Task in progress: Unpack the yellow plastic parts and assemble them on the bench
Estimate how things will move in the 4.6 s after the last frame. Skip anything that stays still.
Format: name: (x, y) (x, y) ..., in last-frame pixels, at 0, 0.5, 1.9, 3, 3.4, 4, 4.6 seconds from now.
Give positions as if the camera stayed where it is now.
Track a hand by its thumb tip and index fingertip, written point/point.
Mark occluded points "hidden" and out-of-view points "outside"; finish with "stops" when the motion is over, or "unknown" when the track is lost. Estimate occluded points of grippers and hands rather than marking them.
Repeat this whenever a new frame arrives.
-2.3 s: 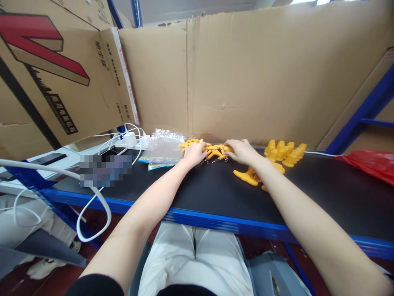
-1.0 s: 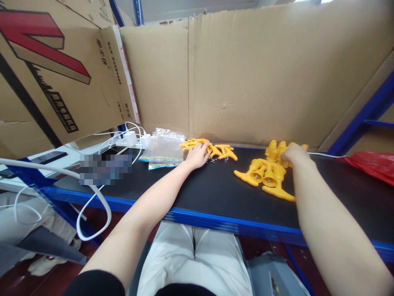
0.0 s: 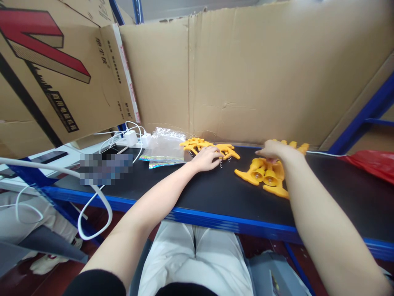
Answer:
yellow corkscrew T-handle: (247, 177) (243, 174) (204, 137) (208, 145) stops
yellow corkscrew sleeve: (255, 164) (245, 160) (224, 138) (224, 148) stops
left hand: (221, 160)/(224, 159) (220, 161)/(223, 157) (205, 142)/(207, 133) (210, 150)/(213, 141) (212, 148)/(213, 141) (210, 149)/(211, 144) (210, 148)/(211, 145)

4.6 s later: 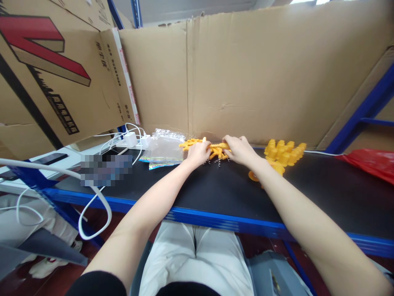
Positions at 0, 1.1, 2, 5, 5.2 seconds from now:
yellow corkscrew T-handle: (206, 146) (199, 139) (200, 144) hidden hidden
yellow corkscrew sleeve: (224, 146) (239, 141) (262, 151) hidden hidden
yellow corkscrew sleeve: hidden hidden (268, 179) (261, 171) (252, 168)
yellow plastic corkscrew: (253, 175) (253, 175) (253, 175) (251, 167) (242, 165)
left hand: (209, 148)/(210, 146) (205, 149)/(208, 138) (209, 154)/(212, 147) (220, 165)/(221, 157) (220, 164)/(221, 157)
right hand: (225, 149)/(223, 145) (237, 143)/(237, 139) (260, 150)/(261, 147) (254, 148)/(263, 152) (248, 151)/(254, 153)

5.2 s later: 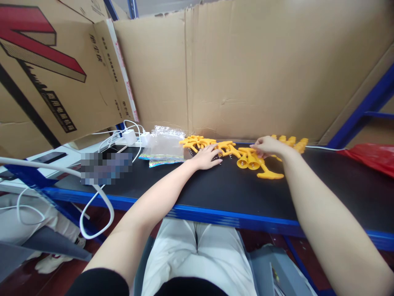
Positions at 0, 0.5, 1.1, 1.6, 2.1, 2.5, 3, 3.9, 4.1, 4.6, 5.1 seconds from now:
yellow corkscrew T-handle: (270, 174) (268, 173) (249, 149) (215, 142) (208, 143) stops
yellow corkscrew sleeve: (262, 162) (260, 159) (252, 135) (233, 130) (226, 141) (225, 145) stops
left hand: (221, 161)/(222, 153) (219, 157)/(221, 151) (222, 150)/(226, 140) (216, 145)/(215, 142) (208, 145)/(207, 141) (209, 148)/(209, 142) (208, 149)/(210, 143) (207, 145)/(211, 131) (207, 142)/(211, 127) (205, 145)/(211, 130) (205, 148)/(207, 133)
right hand: (249, 147)/(255, 149) (244, 157)/(254, 159) (245, 134)/(249, 130) (226, 137)/(225, 128) (226, 144)/(223, 140) (224, 146)/(221, 143) (223, 147)/(222, 147) (219, 149)/(218, 147) (219, 147)/(218, 146) (219, 149)/(219, 148) (221, 146)/(222, 147)

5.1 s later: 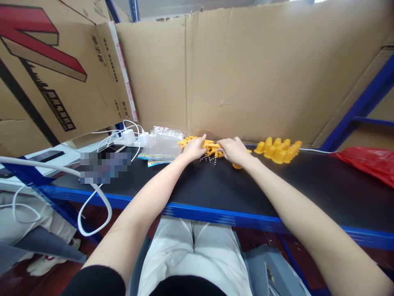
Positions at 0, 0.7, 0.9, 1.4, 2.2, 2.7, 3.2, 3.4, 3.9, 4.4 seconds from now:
left hand: (203, 149)/(205, 134) (204, 146)/(207, 130) (205, 143)/(212, 128) (205, 145)/(207, 130) (205, 143)/(208, 128) (206, 144)/(208, 128) (207, 152)/(204, 142) (205, 151)/(204, 141) (205, 144)/(205, 131) (205, 150)/(203, 142)

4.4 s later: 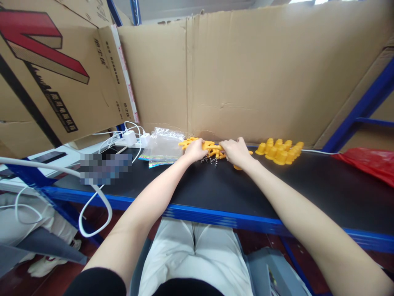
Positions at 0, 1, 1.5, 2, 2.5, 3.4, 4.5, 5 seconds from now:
yellow corkscrew T-handle: (205, 146) (207, 139) (208, 137) (205, 143) (206, 148) (203, 147) (198, 141) (198, 139)
yellow corkscrew sleeve: (220, 147) (221, 147) (222, 145) (222, 145) (221, 148) (220, 148) (247, 139) (263, 148)
left hand: (206, 151)/(204, 143) (206, 142)/(210, 128) (207, 142)/(211, 131) (207, 148)/(207, 140) (207, 152)/(209, 148) (199, 147)/(201, 146) (203, 148)/(205, 142) (204, 148)/(204, 140)
right hand: (223, 149)/(222, 149) (219, 150)/(220, 150) (223, 147)/(222, 144) (226, 146)/(224, 147) (223, 150)/(223, 146) (224, 150)/(222, 147) (243, 140)/(248, 139) unknown

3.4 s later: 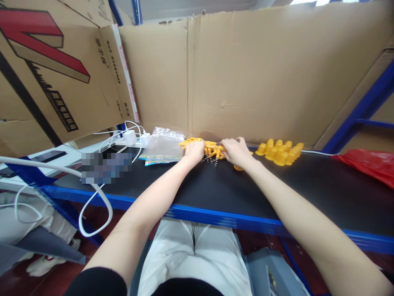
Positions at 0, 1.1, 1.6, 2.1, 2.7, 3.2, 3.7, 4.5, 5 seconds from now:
yellow corkscrew T-handle: (203, 147) (199, 141) (198, 139) (206, 137) stops
yellow corkscrew sleeve: (221, 148) (248, 140) (263, 149) (277, 157) (280, 160) stops
yellow corkscrew sleeve: hidden (249, 166) (249, 166) (249, 166) (249, 166) (251, 145) (226, 148) stops
yellow corkscrew T-handle: hidden (244, 153) (244, 153) (244, 153) (243, 152) (242, 143) (214, 146) stops
left hand: (199, 147)/(201, 146) (203, 148)/(205, 142) (205, 148)/(204, 140) (205, 148)/(204, 139) (206, 150)/(208, 144) (210, 151)/(209, 142) (213, 149)/(218, 138) (209, 150)/(213, 141) (209, 152)/(211, 146)
right hand: (224, 150)/(222, 147) (243, 141)/(248, 140) unknown

